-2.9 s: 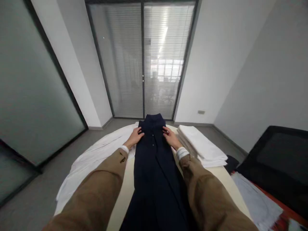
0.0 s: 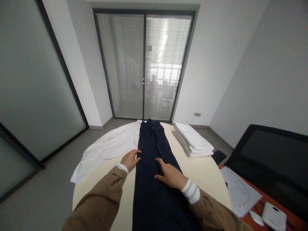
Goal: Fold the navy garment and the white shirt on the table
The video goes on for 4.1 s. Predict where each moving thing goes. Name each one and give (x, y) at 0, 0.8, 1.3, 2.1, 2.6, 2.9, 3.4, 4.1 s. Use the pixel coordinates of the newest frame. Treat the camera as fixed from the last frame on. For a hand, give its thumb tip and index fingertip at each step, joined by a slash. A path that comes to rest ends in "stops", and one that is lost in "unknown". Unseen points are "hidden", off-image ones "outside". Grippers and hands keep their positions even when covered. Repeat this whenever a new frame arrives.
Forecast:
left hand: (139, 158)/(141, 152) (148, 170)/(151, 162) (160, 190)/(166, 179) (164, 198)/(172, 195) (165, 226)/(167, 221) (159, 230)/(161, 228) (158, 223)/(157, 222) (148, 161)/(149, 153)
right hand: (156, 179)/(155, 162) (172, 230)/(165, 219) (167, 161)/(170, 161) (172, 155)/(171, 152) (168, 154)/(166, 152) (162, 151)/(159, 144) (158, 143)/(158, 144) (153, 153)/(155, 143)

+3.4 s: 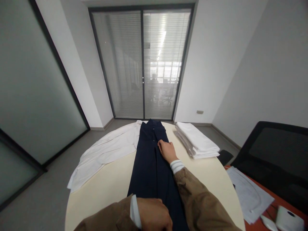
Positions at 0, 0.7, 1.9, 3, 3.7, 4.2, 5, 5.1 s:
navy blue shirt: (153, 169) (153, 171) (154, 168) (154, 167) (157, 180) (157, 178) (160, 179) (160, 180)
left hand: outside (148, 165)/(149, 156) (142, 144)/(143, 142) (144, 136)/(143, 136) (136, 155)/(141, 155) (146, 154)/(148, 151) (145, 157)/(146, 154) (146, 160)/(147, 158)
right hand: (159, 145)/(159, 145) (154, 156)/(155, 145) (162, 142)/(162, 138) (162, 135)/(165, 135) (176, 168)/(170, 163) (169, 157)/(164, 153) (172, 168)/(172, 169) (174, 169)/(171, 170)

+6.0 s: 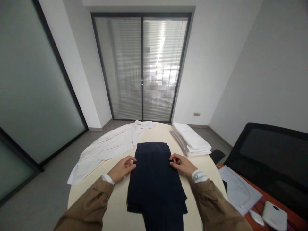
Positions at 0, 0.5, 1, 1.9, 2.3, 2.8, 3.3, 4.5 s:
navy blue shirt: (155, 178) (157, 169) (157, 164) (157, 155) (157, 153) (158, 153) (157, 153) (155, 153)
left hand: (136, 167)/(137, 164) (142, 162)/(143, 158) (144, 166)/(144, 156) (148, 155)/(146, 152) (146, 152)/(145, 150) (143, 150)/(144, 148) (145, 156)/(146, 157) (153, 172)/(158, 165)
right hand: (170, 164)/(170, 161) (167, 157)/(167, 153) (169, 165)/(170, 154) (169, 157)/(168, 150) (171, 155)/(170, 149) (175, 150)/(174, 144) (171, 159)/(171, 159) (157, 157)/(155, 148)

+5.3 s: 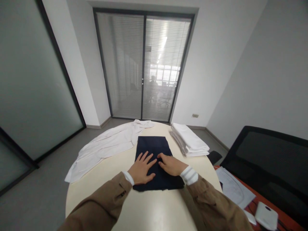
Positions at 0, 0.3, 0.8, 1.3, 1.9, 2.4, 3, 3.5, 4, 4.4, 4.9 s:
navy blue shirt: (157, 162) (157, 170) (153, 173) (156, 173) (156, 172) (155, 164) (155, 163) (155, 167) (154, 168) stops
left hand: (154, 176)/(158, 161) (158, 188)/(160, 170) (149, 153)/(149, 146) (142, 154)/(139, 146) (144, 157)/(141, 156) (140, 155)/(141, 150) (140, 152)/(142, 149) (135, 154)/(137, 155) (150, 166)/(150, 151) (152, 173)/(150, 156) (145, 160)/(139, 150)
right hand: (158, 163)/(155, 156) (148, 152)/(147, 144) (151, 151)/(151, 145) (165, 152)/(165, 145) (168, 157)/(168, 154) (168, 156)/(166, 148) (168, 155)/(166, 153) (171, 155)/(173, 158) (155, 158)/(152, 150) (152, 162)/(153, 152) (159, 155)/(161, 152)

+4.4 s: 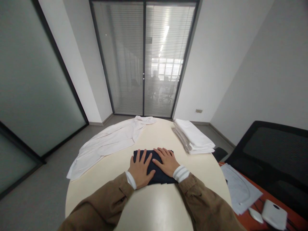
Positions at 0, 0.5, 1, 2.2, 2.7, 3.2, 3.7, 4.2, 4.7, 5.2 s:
navy blue shirt: (154, 167) (154, 167) (155, 166) (173, 142) (198, 122) (198, 126) (199, 131) stops
white shirt: (108, 141) (108, 141) (108, 141) (108, 141) (108, 141) (108, 141) (104, 141) (116, 154) (128, 158) (141, 165)
left hand: (153, 171)/(152, 154) (146, 158)/(140, 148) (143, 154)/(140, 145) (147, 150)/(146, 147) (150, 154)/(150, 156) (124, 143)/(125, 140) (120, 144)/(117, 141) (141, 156)/(137, 150) (131, 164)/(132, 162) (133, 162)/(138, 155)
right hand: (153, 160)/(154, 149) (161, 153)/(163, 149) (161, 154)/(164, 151) (184, 139)/(182, 134) (204, 125)/(203, 123) unknown

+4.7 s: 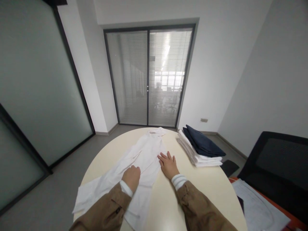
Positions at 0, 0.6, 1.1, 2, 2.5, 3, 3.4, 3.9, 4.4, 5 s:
white shirt: (133, 169) (147, 177) (146, 178) (153, 177) (150, 177) (150, 177) (151, 175) (151, 175) (151, 175) (152, 173)
left hand: (137, 176)/(138, 174) (138, 173)/(143, 166) (137, 162)/(135, 163) (141, 170)/(141, 160) (124, 157)/(127, 154) (137, 163)/(138, 158) (145, 169)/(147, 161) (144, 175)/(147, 164) (144, 174)/(147, 165) (132, 167)/(128, 166)
right hand: (161, 161)/(158, 156) (155, 185)/(146, 184) (159, 175)/(157, 174) (185, 153)/(186, 147) (168, 170)/(166, 159) (181, 155)/(179, 148) (164, 176)/(164, 157) (179, 162)/(177, 155) (169, 176)/(175, 152) (192, 164)/(185, 152)

